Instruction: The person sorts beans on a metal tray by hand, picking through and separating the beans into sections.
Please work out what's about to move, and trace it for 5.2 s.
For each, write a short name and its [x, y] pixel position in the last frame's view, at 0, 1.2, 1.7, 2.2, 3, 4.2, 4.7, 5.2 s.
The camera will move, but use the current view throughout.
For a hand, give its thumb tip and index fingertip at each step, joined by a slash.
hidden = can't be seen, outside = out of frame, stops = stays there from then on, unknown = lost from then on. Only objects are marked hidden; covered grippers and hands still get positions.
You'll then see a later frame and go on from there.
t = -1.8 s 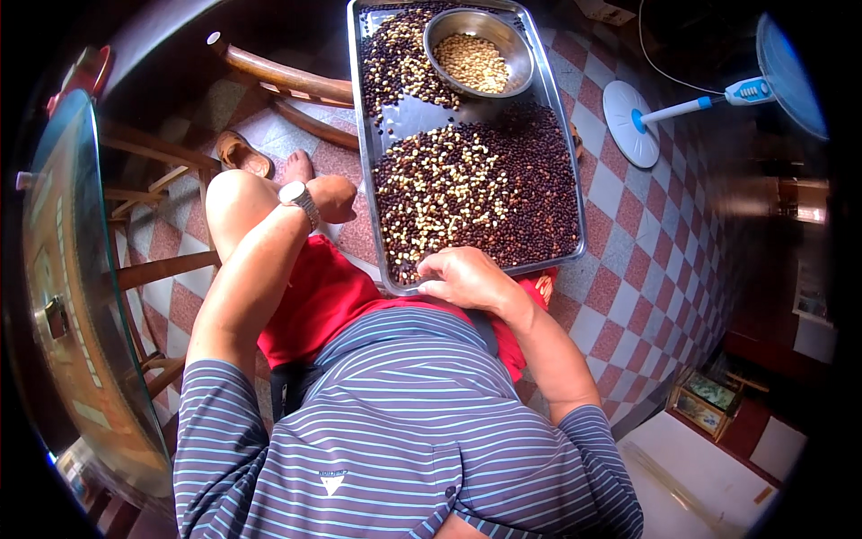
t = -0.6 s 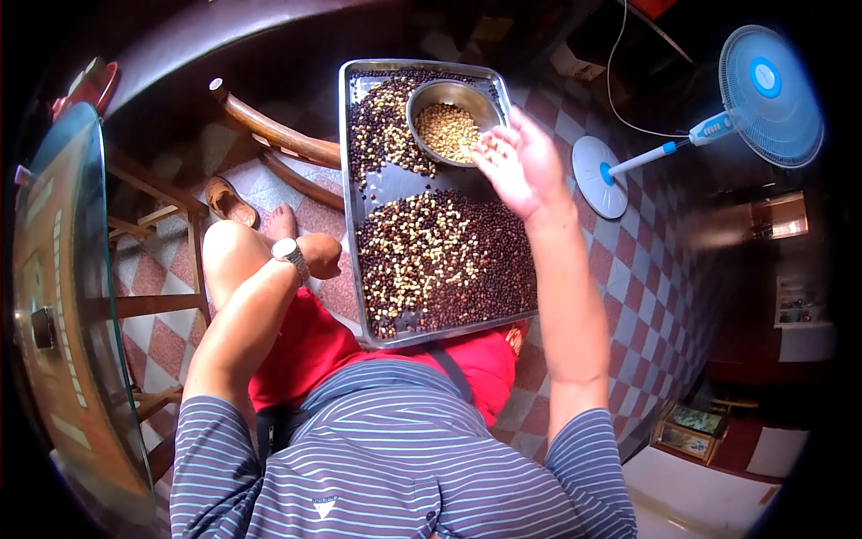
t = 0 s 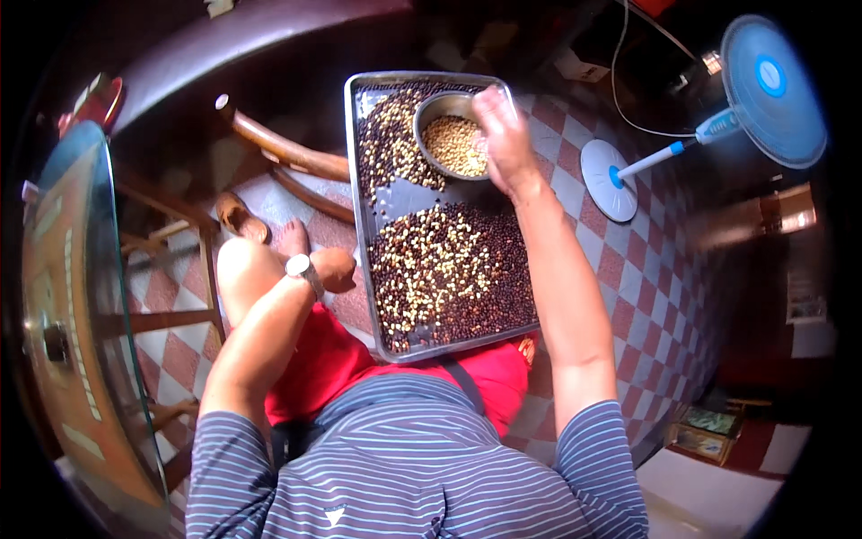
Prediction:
left hand: [352, 285]/[344, 275] [268, 254]/[256, 249] [265, 255]/[251, 256] stops
right hand: [492, 95]/[492, 88] [400, 341]/[398, 337] [441, 327]/[443, 324] [436, 325]/[437, 323] [432, 328]/[431, 326] [423, 322]/[426, 319] stops

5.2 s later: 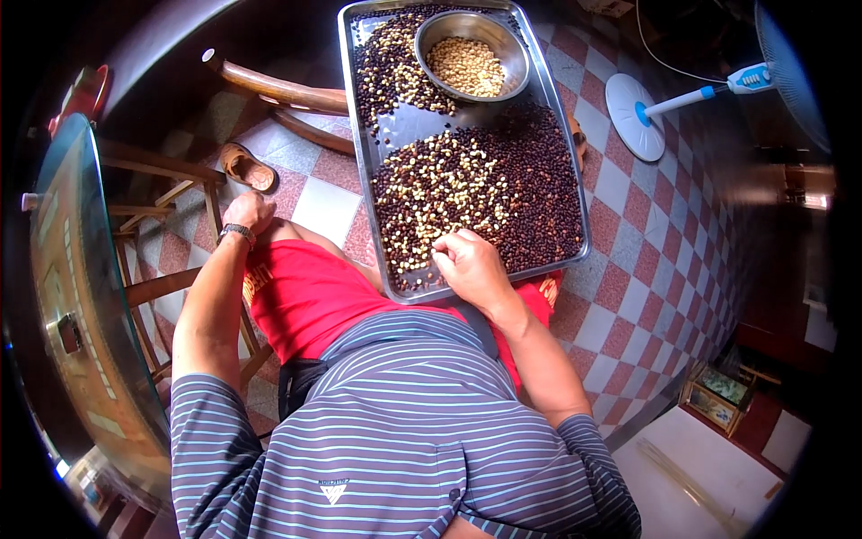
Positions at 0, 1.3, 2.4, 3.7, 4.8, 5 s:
right hand: [440, 253]/[441, 250] [425, 262]/[430, 257] [436, 255]/[433, 259] [414, 272]/[418, 267] [424, 264]/[426, 266] [437, 255]/[430, 257]

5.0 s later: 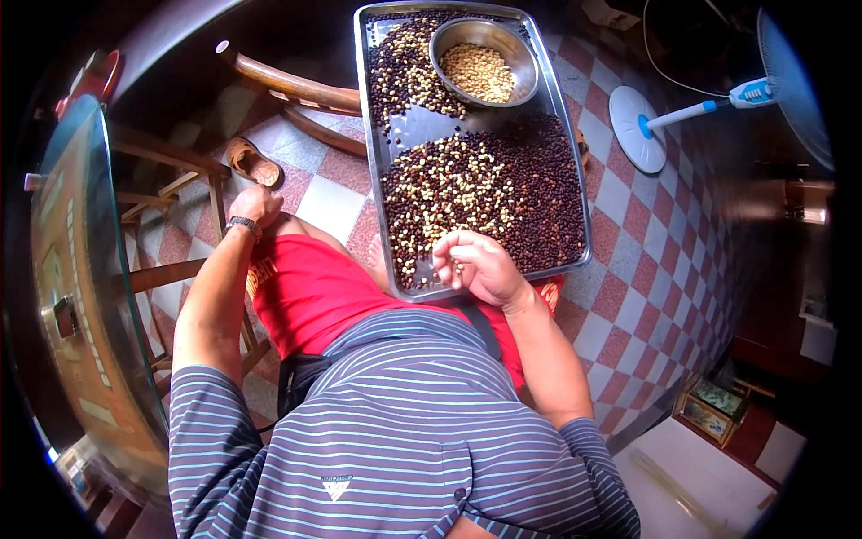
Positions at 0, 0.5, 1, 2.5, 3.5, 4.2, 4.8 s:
right hand: [443, 254]/[436, 255] [415, 261]/[413, 260] [432, 258]/[435, 256] [425, 276]/[426, 273] [442, 277]/[447, 277] [461, 258]/[454, 266] [413, 272]/[417, 271]

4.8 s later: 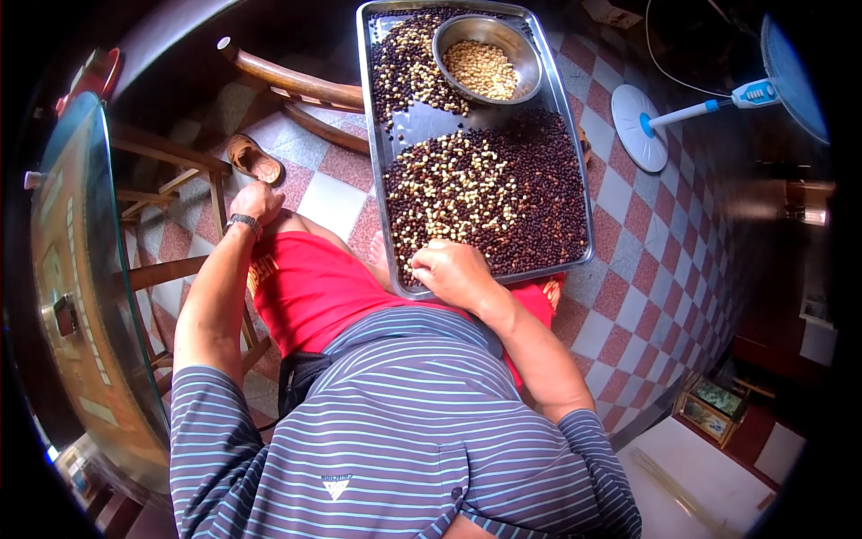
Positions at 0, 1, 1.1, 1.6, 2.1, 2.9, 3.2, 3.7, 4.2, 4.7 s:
right hand: [415, 270]/[419, 268] [417, 266]/[424, 266] [422, 270]/[426, 268] [441, 247]/[436, 254] [414, 264]/[413, 262] [449, 266]/[443, 269] [412, 263]/[414, 261] [409, 272]/[409, 271] [411, 260]/[408, 259] [408, 259]/[404, 257]

